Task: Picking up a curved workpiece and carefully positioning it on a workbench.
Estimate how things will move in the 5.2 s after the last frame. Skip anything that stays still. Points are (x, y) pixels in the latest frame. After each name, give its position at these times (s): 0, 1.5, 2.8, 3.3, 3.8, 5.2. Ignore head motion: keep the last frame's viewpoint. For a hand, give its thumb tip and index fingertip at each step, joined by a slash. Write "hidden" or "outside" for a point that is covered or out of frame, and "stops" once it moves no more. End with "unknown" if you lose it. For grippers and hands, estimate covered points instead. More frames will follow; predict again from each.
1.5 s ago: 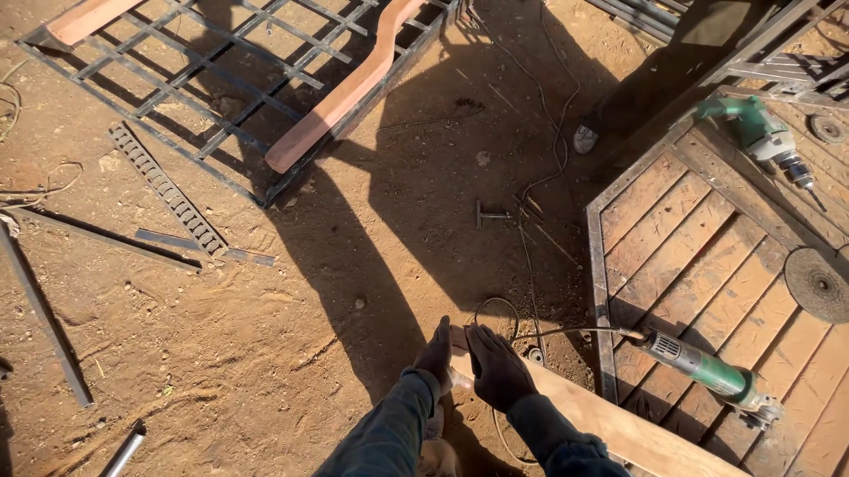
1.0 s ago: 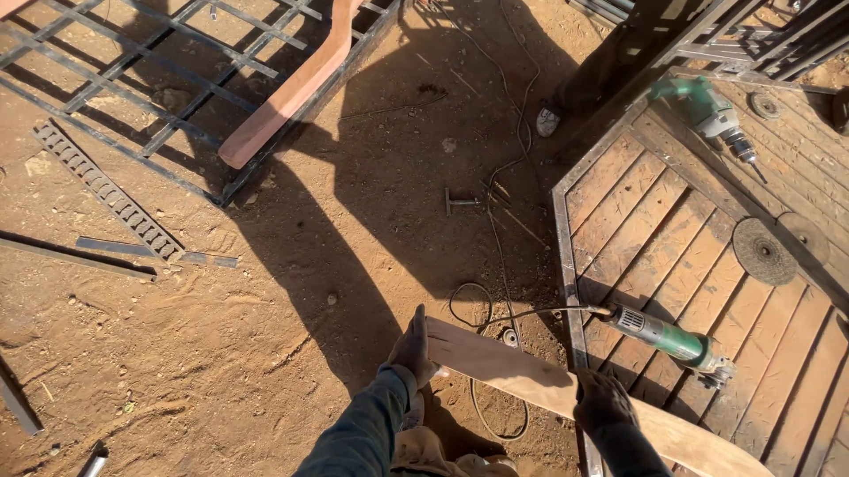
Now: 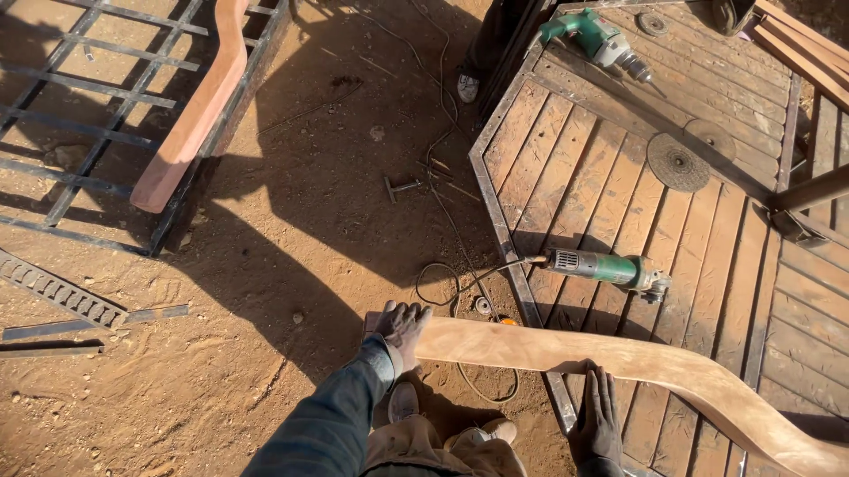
long curved wooden plank: (677, 370) (723, 377) (738, 375) (768, 380) (752, 371) (725, 372)
small piece of sandpaper: (588, 366) hidden hidden hidden (590, 336) (523, 324)
left hand: (420, 367)/(430, 307) (413, 343)/(410, 286) (400, 334)/(394, 286) (398, 338)/(390, 286) (395, 336)/(393, 289) (395, 291)/(395, 286)
right hand: (588, 408)/(592, 372) (530, 359)/(545, 316) (529, 335)/(533, 315) (599, 338)/(600, 331) (557, 371)/(582, 340) (503, 359)/(526, 326)

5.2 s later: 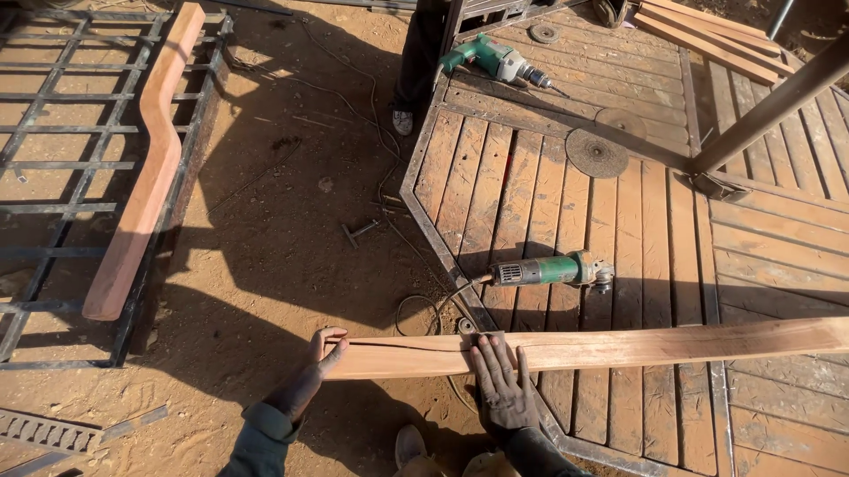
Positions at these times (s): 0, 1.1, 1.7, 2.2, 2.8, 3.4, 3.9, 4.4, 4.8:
long curved wooden plank: (663, 346) (721, 340) (741, 340) (719, 335) (746, 337) (757, 340) (732, 340) (734, 341) (780, 343)
small piece of sandpaper: (474, 344) (641, 338) (692, 319) (810, 312) outside outside outside outside outside
left hand: (343, 343)/(346, 336) (478, 366)/(494, 331) (577, 361)/(598, 322) (574, 369)/(599, 322) (602, 369)/(614, 319) (774, 401)/(740, 345) (800, 394)/(804, 340) (803, 350)/(786, 308) (784, 349)/(763, 308)
right hand: (464, 383)/(475, 346) (622, 382)/(632, 340) (679, 355)/(679, 318) (774, 350)/(792, 311) outside outside outside/(842, 305) outside outside

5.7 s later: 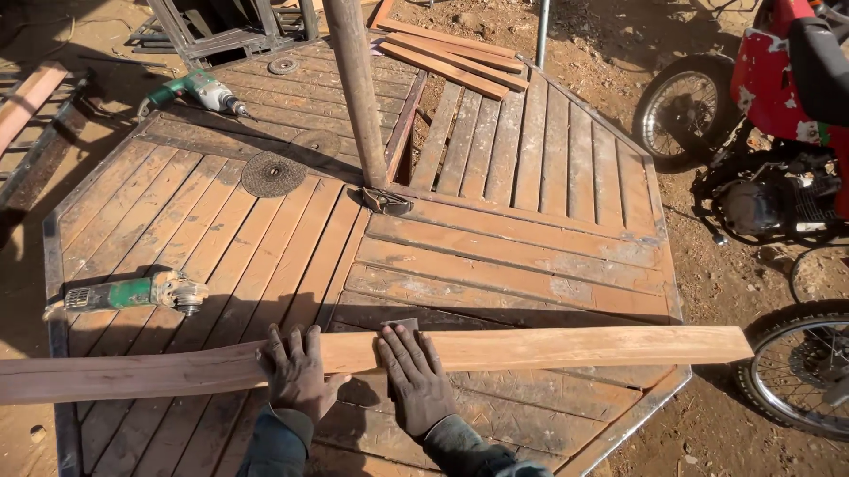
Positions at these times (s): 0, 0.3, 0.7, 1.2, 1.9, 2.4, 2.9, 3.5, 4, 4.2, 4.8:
long curved wooden plank: (239, 367) (253, 365) (313, 358) (290, 365) (285, 363) (280, 366) (279, 365) (285, 363) (297, 356) stops
small piece of sandpaper: (399, 329) (670, 349) (650, 339) (741, 348) (727, 356) (727, 357) (726, 356) (693, 355) (599, 343) (512, 346) (689, 345)
left hand: (344, 380)/(316, 328) (363, 386)/(333, 329) (450, 382)/(445, 329) stops
right hand: (400, 380)/(386, 338) (662, 375)/(663, 330) (647, 388)/(640, 335) (727, 362)/(740, 328) (727, 364)/(736, 332) (721, 369)/(737, 333) (722, 365)/(739, 333) (692, 361)/(710, 334) (562, 370)/(579, 340) (494, 387)/(495, 349) (665, 367)/(686, 338)

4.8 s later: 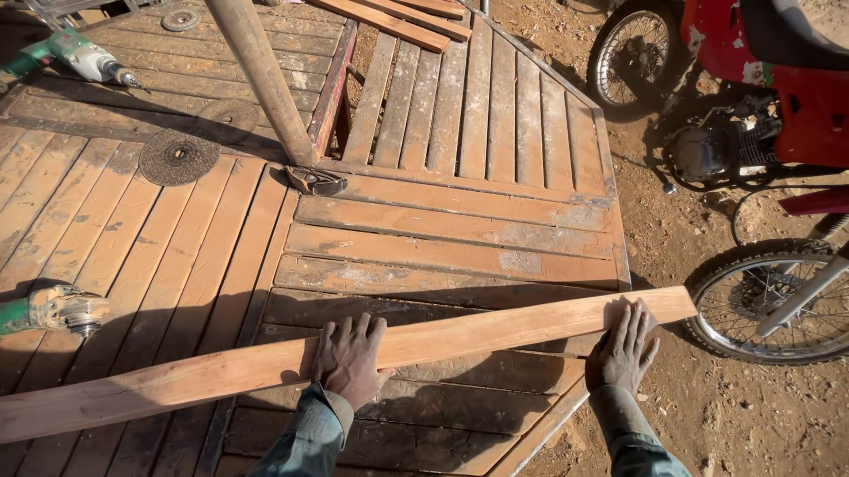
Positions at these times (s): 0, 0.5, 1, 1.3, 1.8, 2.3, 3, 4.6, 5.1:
long curved wooden plank: (206, 378) (215, 379) (207, 379) (209, 381) (232, 379) (261, 377) (297, 362) (279, 323) (290, 303)
small piece of sandpaper: (629, 315) (596, 319) (623, 310) (607, 310) (605, 308) (602, 302) (623, 321) hidden hidden
left hand: (392, 373)/(382, 323) (390, 375)/(379, 324) (390, 375)/(380, 324) (393, 377)/(382, 322) (417, 393)/(393, 337) (481, 416)/(467, 358) (536, 344)/(533, 300) (523, 289)/(510, 278) (519, 290)/(506, 277)
right hand: (606, 339)/(626, 308) (571, 351)/(589, 318) (613, 333)/(624, 304) (602, 317)/(606, 281) (602, 311)/(612, 274) (597, 310)/(612, 273) (620, 327)/(614, 293) (597, 301)/(586, 276) unknown

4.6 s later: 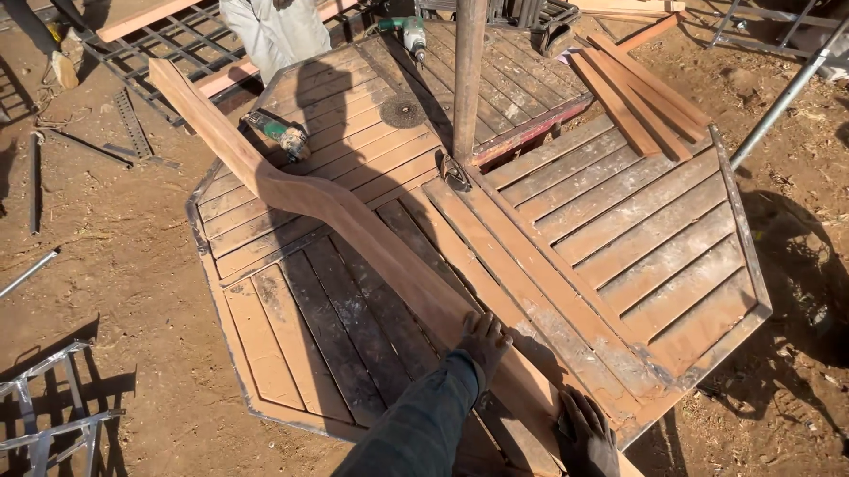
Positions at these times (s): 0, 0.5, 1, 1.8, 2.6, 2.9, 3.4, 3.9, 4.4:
long curved wooden plank: (342, 212) (359, 210) (363, 220) (370, 223) (376, 224) (374, 223) (378, 224) (378, 221) (395, 234)
small piece of sandpaper: hidden hidden (572, 423) hidden (555, 450) (553, 445) (550, 437) outside outside
left hand: (506, 352)/(506, 336) (504, 351)/(505, 333) (497, 370)/(503, 351) (485, 412)/(503, 371) (484, 407)/(501, 371) (486, 406)/(501, 365) (476, 408)/(502, 371) (481, 402)/(504, 369) outside/(591, 473)

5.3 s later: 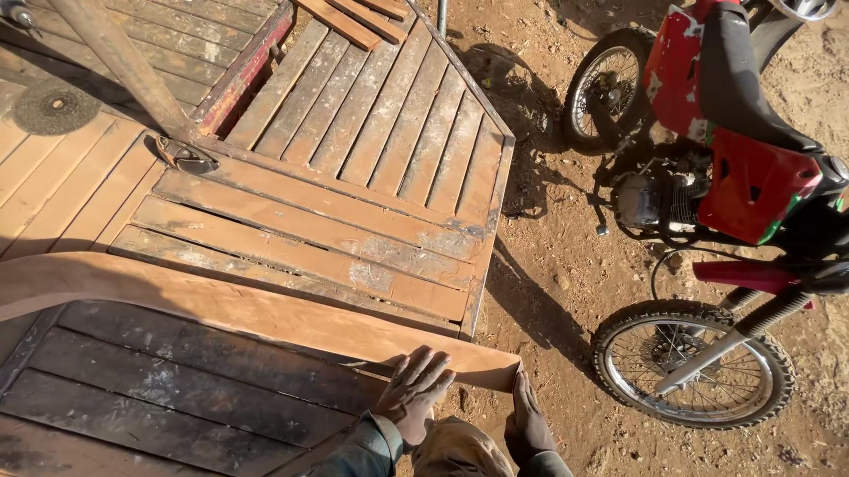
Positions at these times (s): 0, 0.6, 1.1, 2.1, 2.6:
long curved wooden plank: (139, 284) (133, 278) (99, 278) (72, 281) (77, 269)
left hand: (428, 419)/(455, 372) (439, 397)/(457, 373) (424, 404)/(437, 356) (419, 374)/(400, 339) (372, 350)/(367, 323)
right hand: (518, 419)/(520, 373) (525, 403)/(510, 370) (490, 386)/(469, 350) (432, 338)/(437, 305) (411, 346)/(419, 310)

